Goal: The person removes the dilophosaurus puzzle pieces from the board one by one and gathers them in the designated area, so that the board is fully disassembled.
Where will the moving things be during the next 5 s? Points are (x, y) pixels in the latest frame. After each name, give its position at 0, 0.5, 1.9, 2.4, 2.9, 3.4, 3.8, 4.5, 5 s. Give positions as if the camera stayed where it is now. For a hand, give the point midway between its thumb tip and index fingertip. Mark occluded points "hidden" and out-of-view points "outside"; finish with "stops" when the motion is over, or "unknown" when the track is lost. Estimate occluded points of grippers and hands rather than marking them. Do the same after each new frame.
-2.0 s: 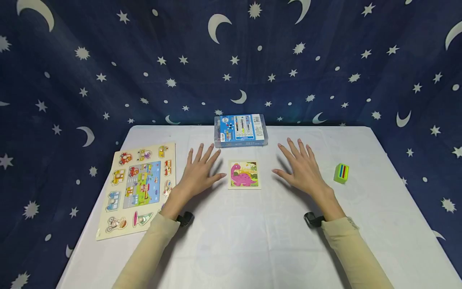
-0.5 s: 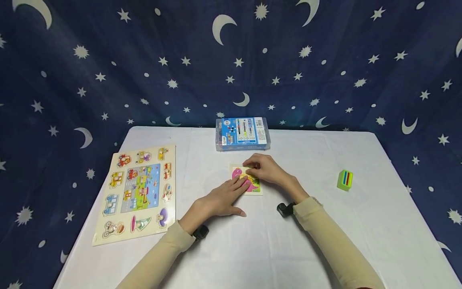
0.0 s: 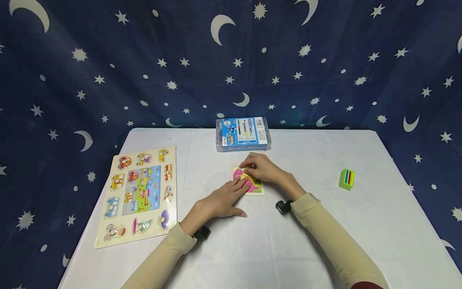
pink dinosaur head puzzle piece: (238, 173) (239, 173) (245, 168) (260, 166) (269, 166) (273, 166) (272, 168) (271, 169) hidden
right hand: (244, 170) (244, 169) (247, 165) (263, 161) (272, 161) (277, 162) (275, 164) (273, 163) (262, 166)

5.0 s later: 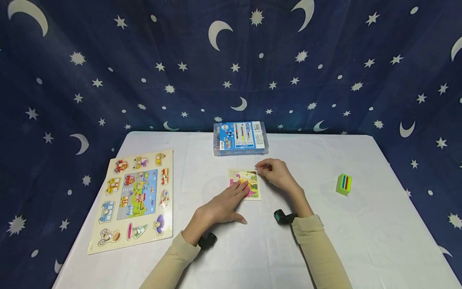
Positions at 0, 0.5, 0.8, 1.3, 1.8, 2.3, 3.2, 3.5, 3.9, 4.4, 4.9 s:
right hand: (259, 170) (249, 175) stops

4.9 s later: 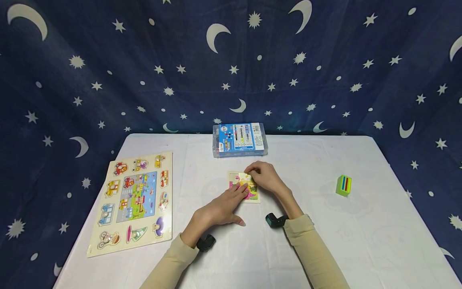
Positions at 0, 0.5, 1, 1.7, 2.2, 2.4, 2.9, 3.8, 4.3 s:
pale cream puzzle piece: (243, 177) (243, 176) (247, 173) (276, 168) (282, 173) (281, 174) (281, 174) hidden hidden
right hand: (250, 173) (246, 175) (251, 171) (280, 165) (286, 171) (285, 171) (285, 171) (269, 170) (257, 175)

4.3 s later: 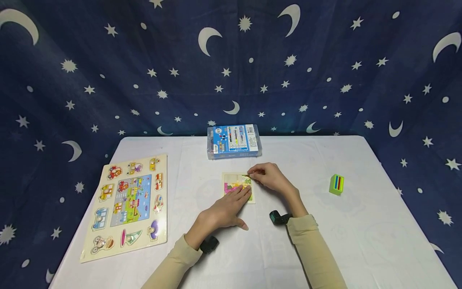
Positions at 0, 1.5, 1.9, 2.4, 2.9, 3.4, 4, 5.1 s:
green foliage corner puzzle piece: (246, 177) (246, 178) (248, 178) (259, 172) (271, 169) (285, 171) (289, 174) (287, 175)
right hand: (251, 175) (248, 177) (250, 174) (261, 167) (274, 163) (289, 166) (293, 170) (292, 171)

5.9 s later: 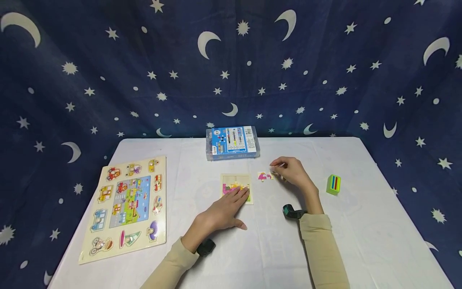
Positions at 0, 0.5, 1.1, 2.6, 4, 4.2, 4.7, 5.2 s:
right hand: (274, 168) (259, 173) (242, 179) (233, 187) stops

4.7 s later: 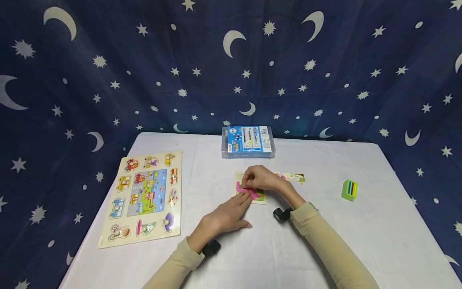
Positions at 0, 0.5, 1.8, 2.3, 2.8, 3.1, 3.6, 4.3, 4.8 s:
pink dinosaur neck puzzle piece: (240, 186) (241, 186) (270, 184) (278, 186) (278, 187) (278, 187) (276, 189) hidden hidden
right hand: (245, 186) (246, 186) (274, 183) (284, 185) (285, 186) (283, 184) (266, 182) (253, 183) (252, 183)

